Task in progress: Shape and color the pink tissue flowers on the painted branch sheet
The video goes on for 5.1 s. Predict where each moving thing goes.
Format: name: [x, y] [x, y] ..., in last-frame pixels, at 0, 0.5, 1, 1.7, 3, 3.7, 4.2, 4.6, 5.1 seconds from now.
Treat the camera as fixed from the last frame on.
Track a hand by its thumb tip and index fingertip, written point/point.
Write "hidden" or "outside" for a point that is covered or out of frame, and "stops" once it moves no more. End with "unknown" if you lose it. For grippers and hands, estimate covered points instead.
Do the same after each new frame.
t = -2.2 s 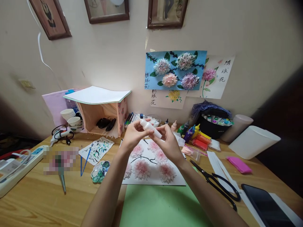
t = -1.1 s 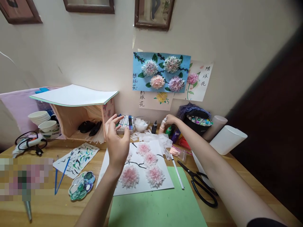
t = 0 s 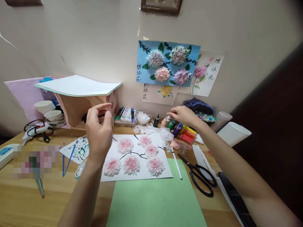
flower-shaped paint palette: [80, 171] [80, 171] [80, 171] [81, 173] [111, 156] [112, 159] stops
thin blue paintbrush: [69, 161] [69, 161] [69, 161] [80, 136] [137, 173] [137, 173] [137, 171] [135, 173] [135, 172]
left hand: [108, 112]/[110, 105] [73, 167]/[73, 169] [83, 171]/[78, 175] [75, 165]/[74, 168] [107, 152]/[108, 148] [108, 153]/[110, 150] stops
right hand: [168, 114]/[172, 120] [161, 159]/[167, 163] [78, 151]/[79, 154] [84, 133]/[83, 133] [134, 170]/[128, 170] stops

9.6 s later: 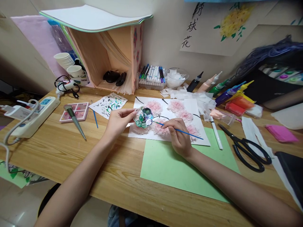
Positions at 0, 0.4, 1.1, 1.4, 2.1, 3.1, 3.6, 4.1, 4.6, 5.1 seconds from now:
flower-shaped paint palette: [143, 117] [144, 118] [143, 117] [143, 118] [144, 118] [145, 118] [145, 119] [145, 118] [142, 118] [115, 126]
thin blue paintbrush: [178, 130] [176, 133] [174, 132] [174, 133] [176, 129] [180, 130] [182, 136] [179, 132] [172, 135] [137, 139]
left hand: [141, 111]/[138, 109] [141, 111]/[138, 110] [141, 111]/[138, 109] [141, 112]/[138, 109] [141, 111]/[138, 109] [142, 112]/[139, 110] [142, 112]/[139, 110] [142, 112]/[139, 110] [138, 111]/[136, 108] [111, 119]/[113, 117]
right hand: [169, 129]/[161, 131] [169, 129]/[161, 132] [168, 129]/[160, 131] [167, 129]/[160, 132] [169, 127]/[161, 130] [173, 127]/[164, 131] [174, 132]/[165, 135] [172, 128]/[164, 132] [162, 131]/[156, 133] [130, 137]/[125, 140]

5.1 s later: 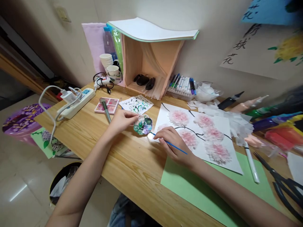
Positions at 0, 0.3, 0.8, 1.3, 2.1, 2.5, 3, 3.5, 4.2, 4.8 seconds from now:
thin blue paintbrush: [168, 143] [163, 147] [166, 143] [165, 139] [167, 138] [169, 140] [166, 140] stops

